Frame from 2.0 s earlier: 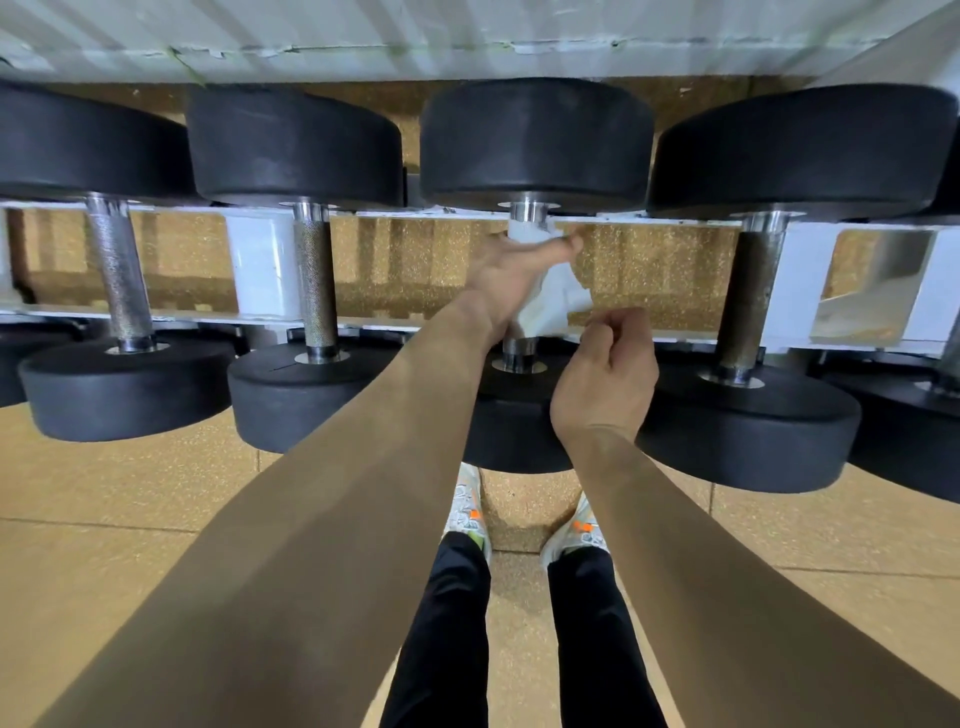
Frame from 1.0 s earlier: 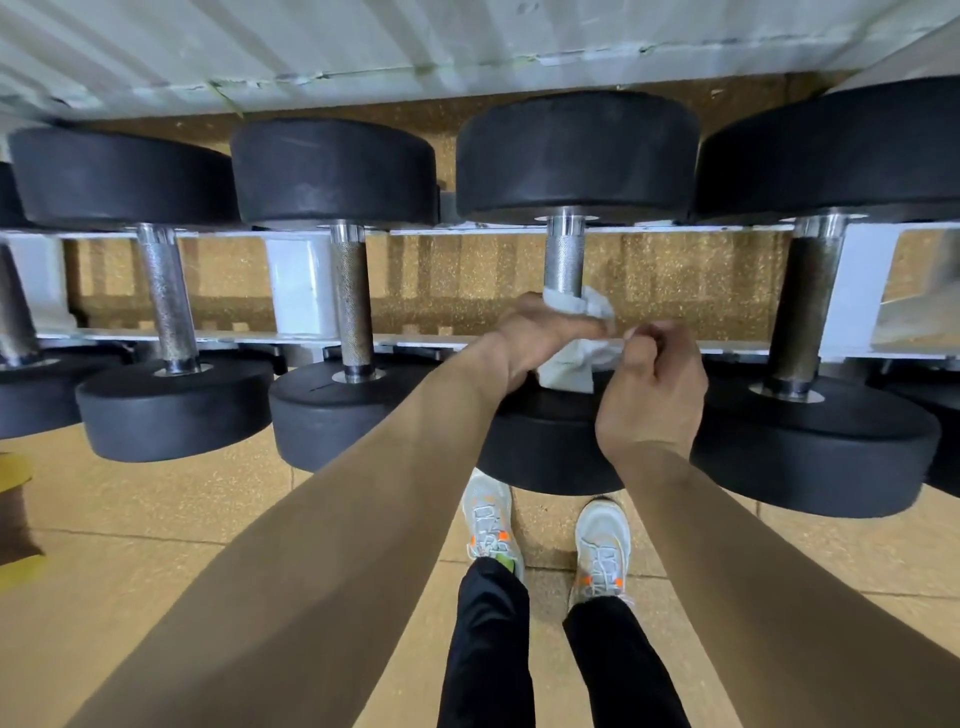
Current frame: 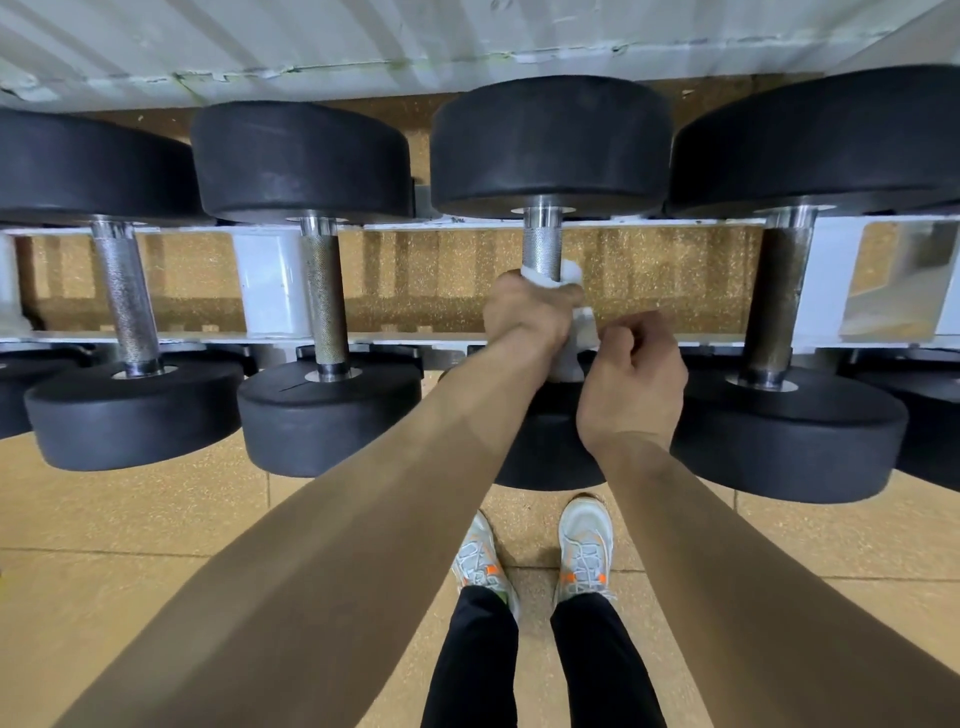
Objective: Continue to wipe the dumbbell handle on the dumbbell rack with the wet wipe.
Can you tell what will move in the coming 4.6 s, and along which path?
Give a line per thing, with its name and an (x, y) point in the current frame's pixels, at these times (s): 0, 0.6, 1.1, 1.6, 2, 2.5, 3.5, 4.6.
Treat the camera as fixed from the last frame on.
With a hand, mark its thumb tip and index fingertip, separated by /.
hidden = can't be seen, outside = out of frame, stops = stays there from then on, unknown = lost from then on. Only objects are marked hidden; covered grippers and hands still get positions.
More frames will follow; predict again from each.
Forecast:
white wet wipe: (573, 318) (556, 301) (580, 285) (545, 328) (526, 331) (554, 319) (527, 285) (559, 328)
left hand: (580, 290)/(553, 291) (591, 278)/(583, 278) (587, 227)/(555, 246) (579, 357)/(555, 344) (505, 335)/(519, 323) (520, 307)/(508, 297) (453, 310)/(461, 309) (453, 300)/(465, 313)
right hand: (622, 335)/(600, 335) (621, 336)/(601, 349) (620, 336)/(601, 347) (617, 328)/(603, 353) (618, 304)/(614, 288) (583, 319)/(575, 289) (480, 322)/(493, 309) (568, 325)/(555, 307)

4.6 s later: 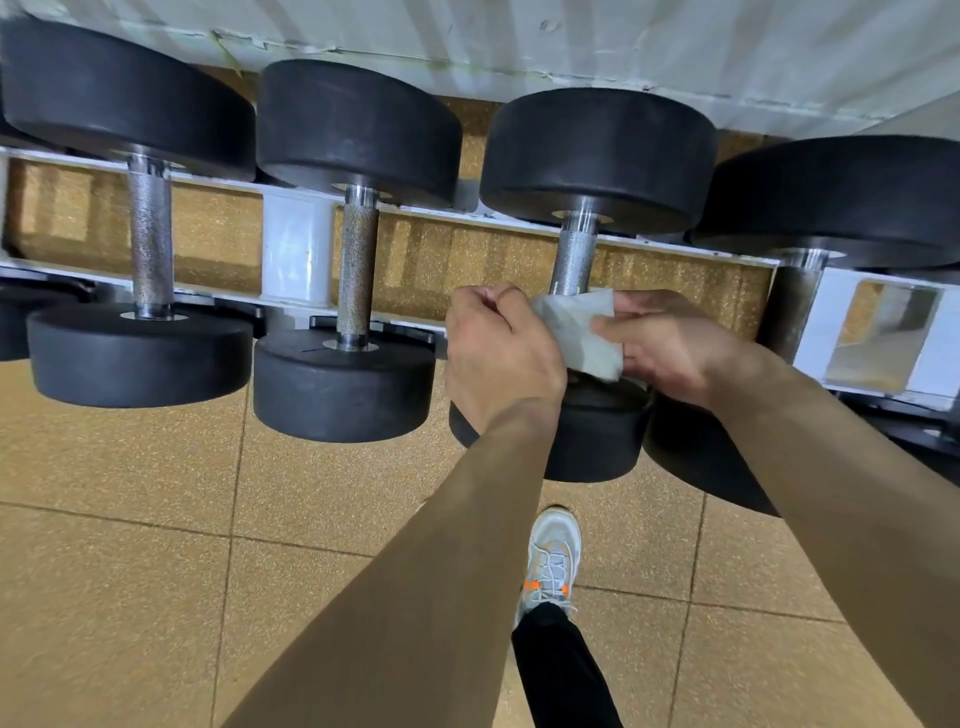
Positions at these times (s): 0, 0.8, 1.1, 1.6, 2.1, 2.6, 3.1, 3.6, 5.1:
white wet wipe: (579, 330) (553, 282) (558, 278) (566, 268) (572, 279) (564, 260) (572, 276) (567, 255) (584, 323)
left hand: (492, 285)/(501, 300) (495, 281)/(504, 300) (495, 283)/(506, 300) (497, 281)/(507, 300) (497, 283)/(506, 301) (495, 281)/(507, 301) (496, 281)/(508, 301) (496, 281)/(508, 299) (561, 318)/(555, 335)
right hand: (590, 328)/(577, 311) (512, 267)/(524, 270) (542, 221)/(547, 240) (514, 261)/(529, 267) (529, 259)/(555, 277) (527, 255)/(543, 263) (523, 274)/(543, 283) (522, 236)/(539, 252) (578, 317)/(586, 315)

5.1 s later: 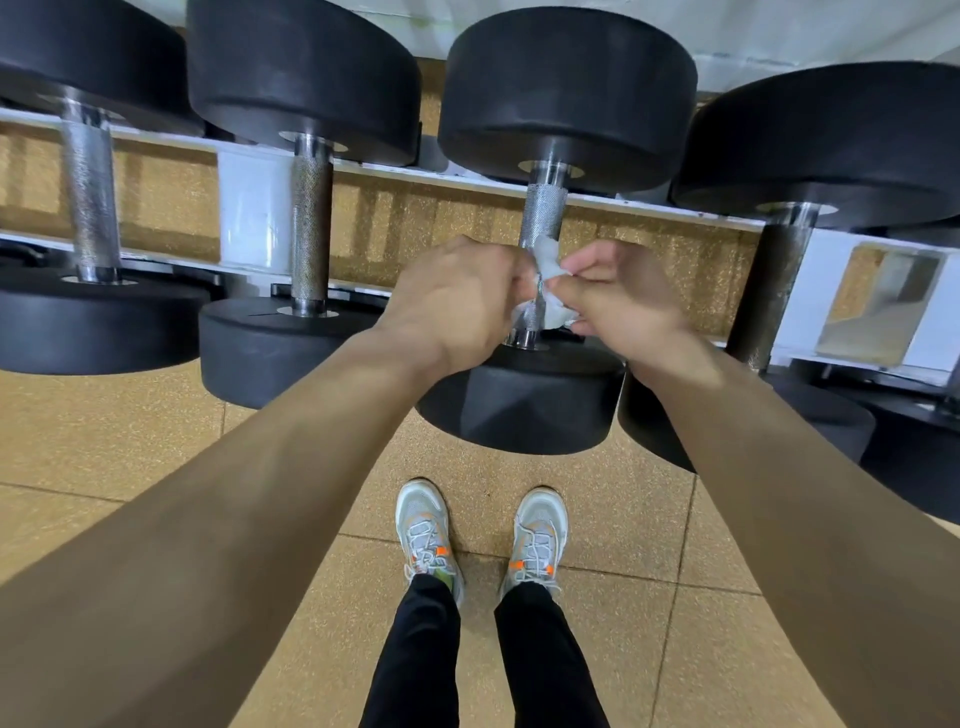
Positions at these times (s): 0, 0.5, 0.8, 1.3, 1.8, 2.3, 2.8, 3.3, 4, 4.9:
white wet wipe: (550, 285) (653, 301) (750, 321) outside outside (873, 492) (847, 377) (792, 303) (767, 264) (764, 275)
left hand: (524, 279)/(516, 296) (697, 293)/(693, 325) (724, 279)/(748, 278) (864, 394)/(892, 360) outside/(863, 381) (849, 477)/(856, 405) (777, 330)/(807, 330) (772, 223)/(741, 222) (719, 293)/(726, 281) (744, 276)/(731, 294)
right hand: (547, 280)/(554, 277) (687, 240)/(611, 261) (883, 265)/(726, 293) outside outside outside/(810, 441) (935, 305)/(927, 315) (894, 242)/(858, 243) (775, 277)/(780, 284) (720, 269)/(733, 275)

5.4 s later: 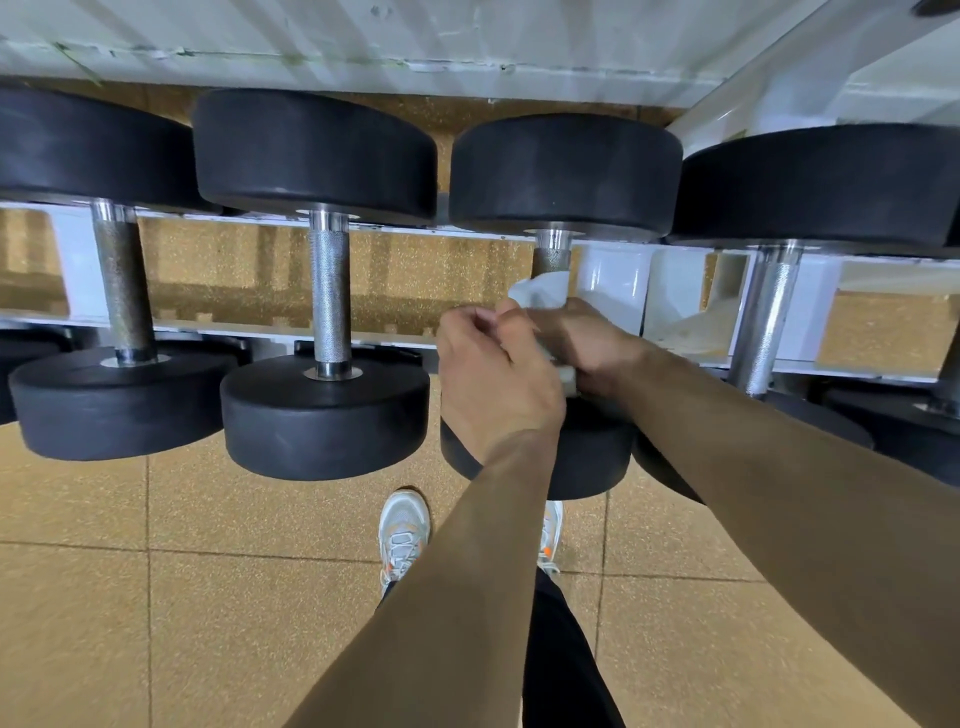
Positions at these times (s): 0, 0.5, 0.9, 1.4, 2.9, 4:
white wet wipe: (543, 303) (557, 307) (539, 268) (542, 298) (531, 321) (556, 299)
left hand: (497, 303)/(498, 324) (500, 300)/(495, 324) (498, 300)/(495, 324) (496, 303)/(493, 326) (511, 300)/(496, 302) (613, 237)/(569, 263)
right hand: (507, 321)/(509, 330) (506, 278)/(528, 301) (498, 273)/(522, 284) (500, 320)/(499, 340) (597, 301)/(579, 303) (619, 359)/(601, 351)

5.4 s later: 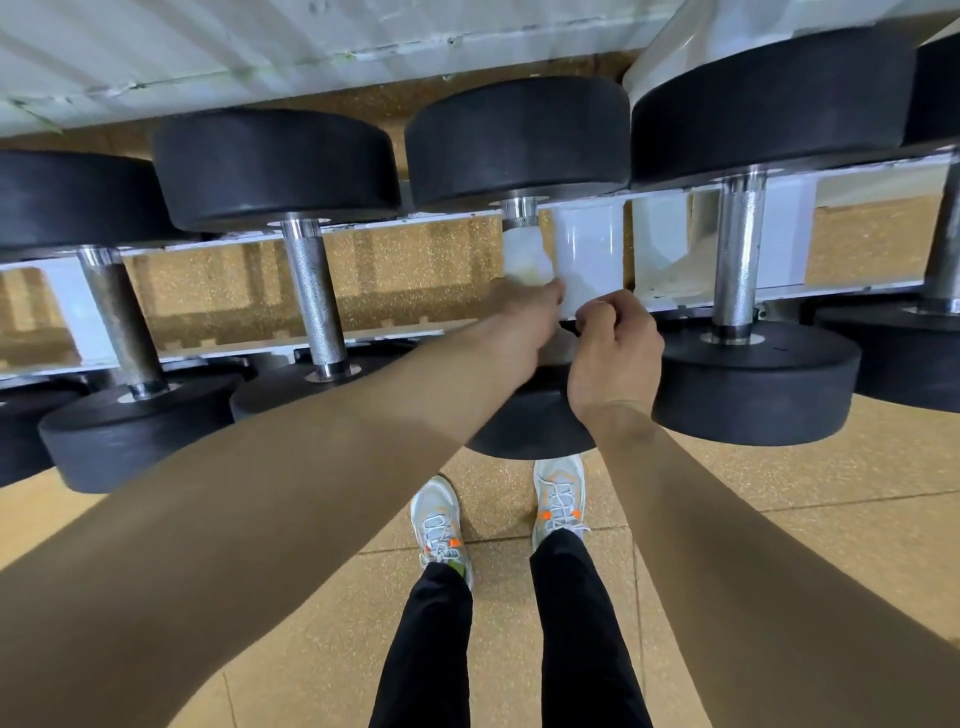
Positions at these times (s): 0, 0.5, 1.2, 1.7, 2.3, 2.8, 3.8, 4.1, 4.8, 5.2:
white wet wipe: (526, 261) (522, 279) (523, 271) (540, 301) (501, 282) (546, 306) (541, 313) (451, 304) (502, 290) (514, 307)
left hand: (565, 287)/(542, 300) (574, 228)/(567, 266) (583, 235)/(558, 242) (592, 243)/(565, 277) (518, 297)/(510, 317) (508, 318)/(528, 301) (516, 287)/(547, 289) (434, 295)/(454, 314) (496, 237)/(526, 266) (473, 247)/(485, 275)
right hand: (605, 310)/(582, 325) (604, 308)/(584, 325) (608, 307)/(591, 325) (610, 305)/(590, 321) (607, 305)/(586, 323) (608, 306)/(588, 324) (610, 306)/(587, 322) (611, 305)/(586, 323) (606, 311)/(580, 328) (580, 297)/(560, 287)

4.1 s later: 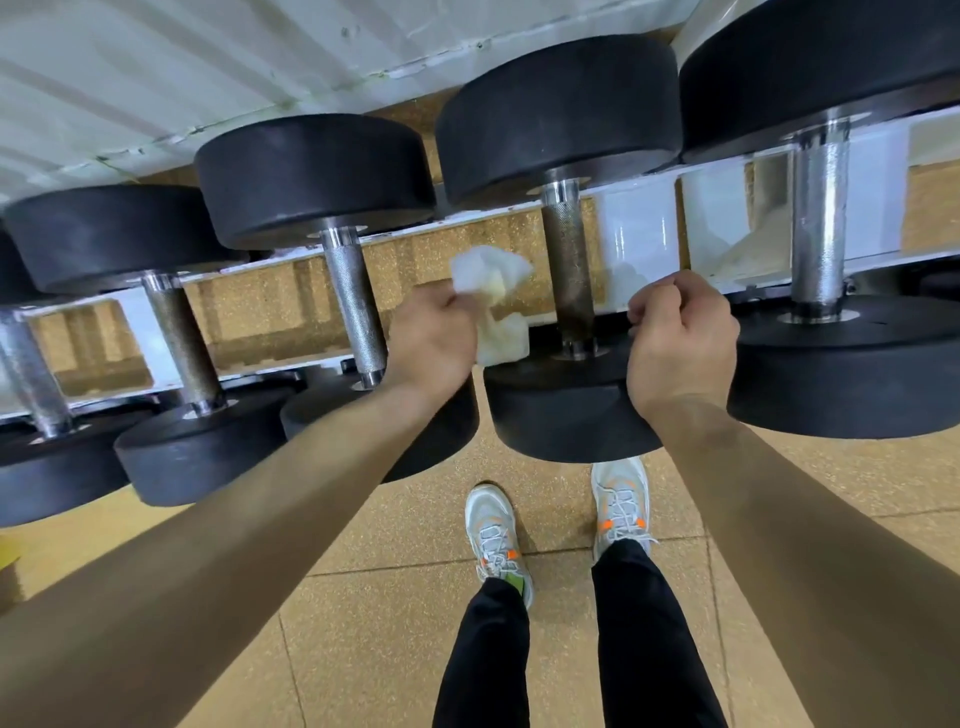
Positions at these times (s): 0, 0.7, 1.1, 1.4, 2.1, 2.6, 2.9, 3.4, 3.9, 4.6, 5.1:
white wet wipe: (492, 300) (545, 284) (559, 297) (587, 296) (564, 277) (566, 256) (572, 294) (574, 298) (575, 275) (573, 292) (572, 278)
left hand: (474, 293)/(495, 311) (536, 227)/(570, 256) (511, 236)/(526, 266) (568, 255)/(577, 267) (486, 306)/(487, 297) (481, 299)/(498, 299) (476, 297)/(493, 305) (479, 300)/(498, 306) (478, 295)/(504, 306) (478, 284)/(506, 303) (476, 287)/(505, 309)
right hand: (670, 288)/(641, 310) (664, 294)/(635, 317) (633, 280)/(610, 273) (622, 246)/(584, 282) (606, 233)/(625, 222) (509, 209)/(517, 227) (510, 284)/(525, 288) (521, 305)/(530, 312) (520, 241)/(531, 276) (512, 272)/(524, 299) (571, 268)/(553, 238)

